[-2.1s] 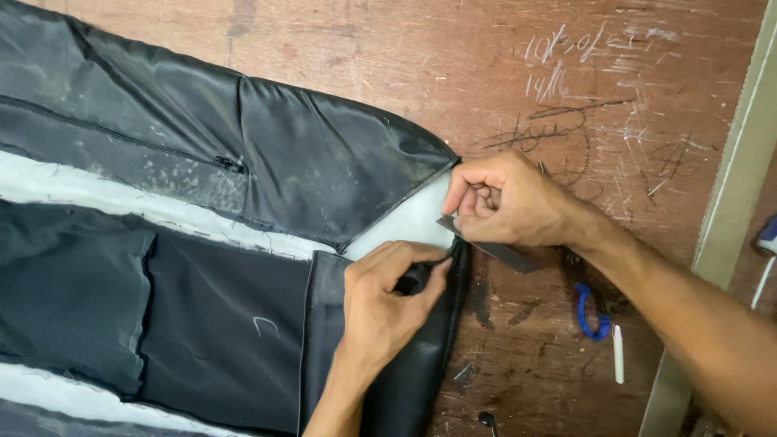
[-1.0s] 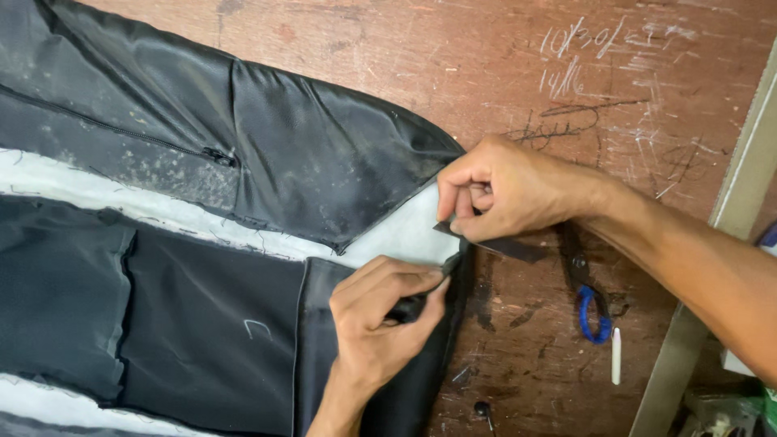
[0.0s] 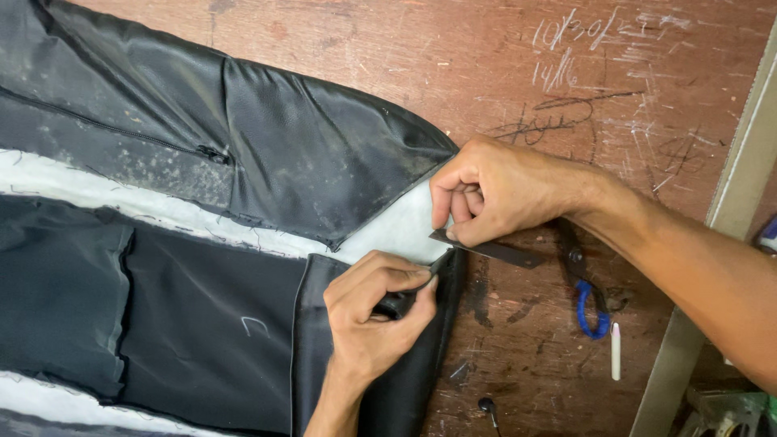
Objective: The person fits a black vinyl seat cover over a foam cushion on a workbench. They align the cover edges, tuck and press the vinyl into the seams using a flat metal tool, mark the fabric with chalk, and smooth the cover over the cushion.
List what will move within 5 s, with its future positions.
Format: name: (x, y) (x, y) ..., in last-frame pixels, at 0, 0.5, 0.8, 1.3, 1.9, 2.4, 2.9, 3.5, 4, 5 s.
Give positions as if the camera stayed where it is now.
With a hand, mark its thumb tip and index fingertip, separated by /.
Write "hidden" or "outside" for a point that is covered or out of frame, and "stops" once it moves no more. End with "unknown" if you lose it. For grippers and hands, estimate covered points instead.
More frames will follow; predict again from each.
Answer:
black vinyl seat cover: (197, 243) (201, 253) (208, 275) (223, 279) (174, 276) (188, 263) (202, 257) (177, 263) (187, 282) (194, 287)
flat dark metal blade: (486, 249) (482, 240) (559, 258) (552, 288) (481, 277) (485, 277) (483, 277) (475, 289) (474, 295) (482, 302)
left hand: (429, 281)/(419, 278) (423, 270)/(411, 256) (435, 251)/(435, 223) (476, 287)/(471, 266) (445, 306)/(431, 288) (447, 293)/(429, 295) (448, 306)/(424, 287) (441, 304)/(422, 312) (438, 305)/(418, 323) (443, 309)/(425, 332)
right hand: (459, 234)/(444, 230) (455, 220)/(444, 210) (546, 219)/(520, 196) (531, 259)/(502, 245) (451, 260)/(437, 251) (456, 259)/(439, 256) (455, 259)/(438, 253) (446, 270)/(435, 265) (444, 276)/(432, 271) (451, 282)/(435, 274)

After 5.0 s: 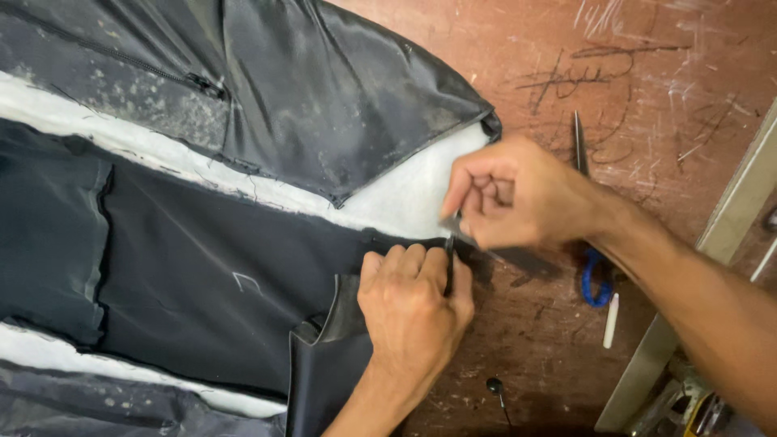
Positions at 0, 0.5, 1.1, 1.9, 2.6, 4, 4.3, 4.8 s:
black vinyl seat cover: (194, 216) (194, 221) (191, 208) (223, 198) (203, 219) (228, 226) (225, 226) (223, 228)
flat dark metal blade: (504, 251) (494, 243) (525, 254) (565, 268) (511, 307) hidden hidden hidden
left hand: (461, 256)/(443, 279) (458, 256)/(438, 261) (515, 347)/(509, 286) (496, 269)/(494, 250) (456, 261)/(464, 239) (500, 282)/(490, 266) (518, 297)/(489, 273) (498, 274)/(487, 273)
right hand: (472, 229)/(455, 220) (465, 219)/(453, 215) (554, 238)/(538, 231) (523, 280)/(531, 259) (520, 307)/(506, 260) (538, 287)/(537, 263) (539, 297)/(537, 273) (545, 294)/(549, 258)

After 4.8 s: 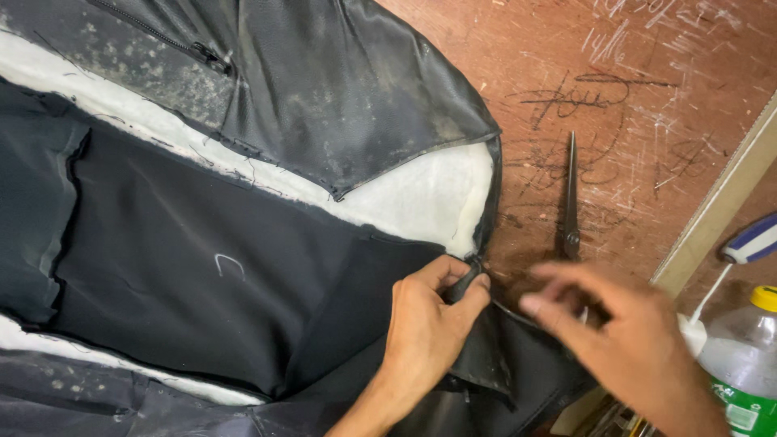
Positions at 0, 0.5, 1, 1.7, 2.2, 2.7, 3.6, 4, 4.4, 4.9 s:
black vinyl seat cover: (209, 211) (211, 209) (213, 210) (218, 209) (217, 211) (215, 214) (210, 218) (212, 219) (220, 227) (230, 238)
flat dark metal blade: hidden hidden hidden hidden hidden (527, 267) (481, 256) (469, 256) hidden hidden
left hand: (484, 280)/(472, 279) (484, 273)/(482, 271) (480, 277)/(482, 275) (478, 281)/(477, 278) (475, 281)/(476, 274) (475, 277)/(474, 269) (472, 272)/(469, 272) (469, 273)/(472, 269) (469, 274)/(469, 268) (460, 284)/(459, 273)
right hand: (526, 304)/(531, 269) (503, 268)/(505, 245) (498, 272)/(494, 251) (494, 262)/(495, 242) (492, 270)/(492, 252) (492, 280)/(477, 247) (460, 247)/(435, 236) (468, 256)/(452, 254) stops

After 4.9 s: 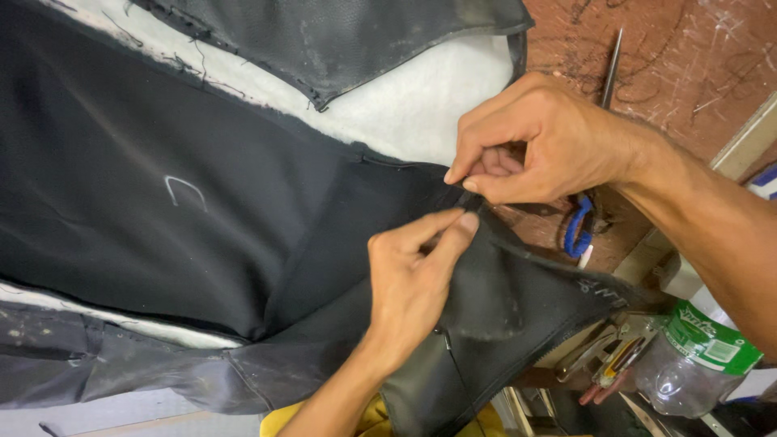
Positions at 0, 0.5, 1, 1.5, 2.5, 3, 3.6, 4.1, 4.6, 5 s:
black vinyl seat cover: (182, 158) (160, 162) (164, 162) (156, 161) (160, 167) (154, 167) (147, 172) (153, 173) (143, 184) (122, 201)
flat dark metal blade: hidden hidden hidden hidden (496, 228) (502, 248) (485, 242) (479, 241) (488, 254) (469, 249)
left hand: (466, 221)/(463, 210) (464, 234)/(461, 224) (463, 233)/(463, 224) (462, 239)/(457, 228) (444, 285)/(436, 275) (438, 281)/(433, 272) (434, 288)/(429, 280) (429, 299)/(423, 289) (427, 297)/(423, 286) (422, 304)/(418, 296)
right hand: (476, 185)/(464, 181) (490, 214)/(476, 210) (485, 201)/(475, 198) (483, 204)/(471, 199) (471, 208)/(463, 200) (470, 224)/(465, 217) (461, 220)/(456, 211) (455, 217)/(455, 209) (461, 223)/(461, 220) (449, 223)/(445, 214)

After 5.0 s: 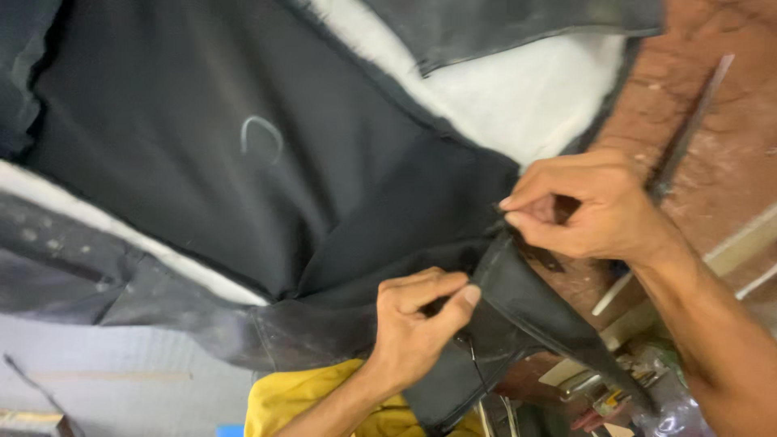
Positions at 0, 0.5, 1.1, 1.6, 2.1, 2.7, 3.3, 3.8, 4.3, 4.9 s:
black vinyl seat cover: (243, 121) (234, 126) (226, 128) (92, 121) hidden outside outside outside outside outside
flat dark metal blade: (529, 244) (532, 257) (555, 248) hidden hidden hidden (538, 388) (544, 377) (542, 370) (554, 376)
left hand: (465, 292)/(460, 284) (451, 300)/(449, 294) (440, 318)/(437, 307) (484, 256)/(472, 254) (513, 260)/(554, 218) (293, 326)/(276, 315) (273, 266)/(256, 239) (286, 260)/(267, 261) (284, 256)/(268, 259) (317, 270)/(271, 261)
right hand: (512, 216)/(512, 206) (506, 229)/(508, 225) (549, 219)/(547, 198) (550, 411)/(532, 349) outside/(385, 400) (409, 395)/(424, 374) (531, 386)/(552, 375) (551, 373)/(565, 368) (545, 367)/(561, 361) (598, 362)/(645, 363)

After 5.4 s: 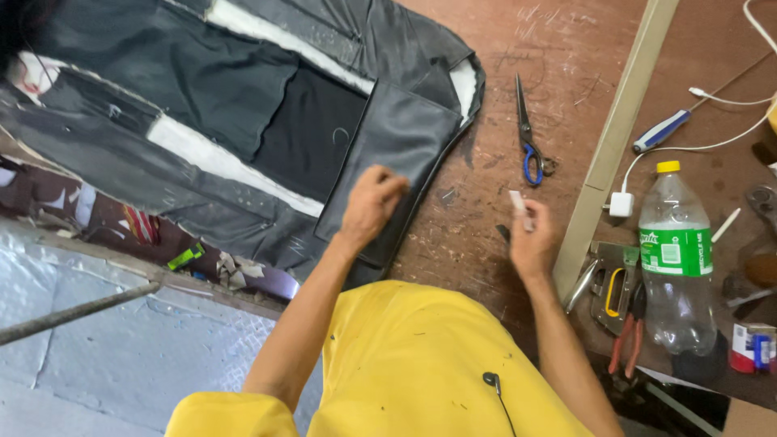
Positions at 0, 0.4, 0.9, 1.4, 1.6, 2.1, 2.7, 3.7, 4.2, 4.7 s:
white chalk stick: (521, 210) (440, 196) (423, 193) (421, 190) (417, 188) hidden hidden (537, 189) (533, 198) (536, 196)
left hand: (398, 193)/(404, 184) (401, 194)/(414, 179) (412, 195)/(414, 176) (412, 195)/(413, 174) (412, 194)/(413, 175) (411, 194)/(410, 172) (418, 194)/(417, 168) (413, 199)/(412, 179) (377, 172)/(372, 159) (347, 195)/(329, 185)
right hand: (518, 210)/(525, 202) (432, 194)/(434, 186) (421, 193)/(422, 188) (418, 190)/(418, 187) (415, 188)/(416, 186) (417, 184)/(415, 183) (417, 178)/(417, 176) (532, 192)/(536, 182) (531, 204)/(538, 191) (532, 208)/(541, 194)

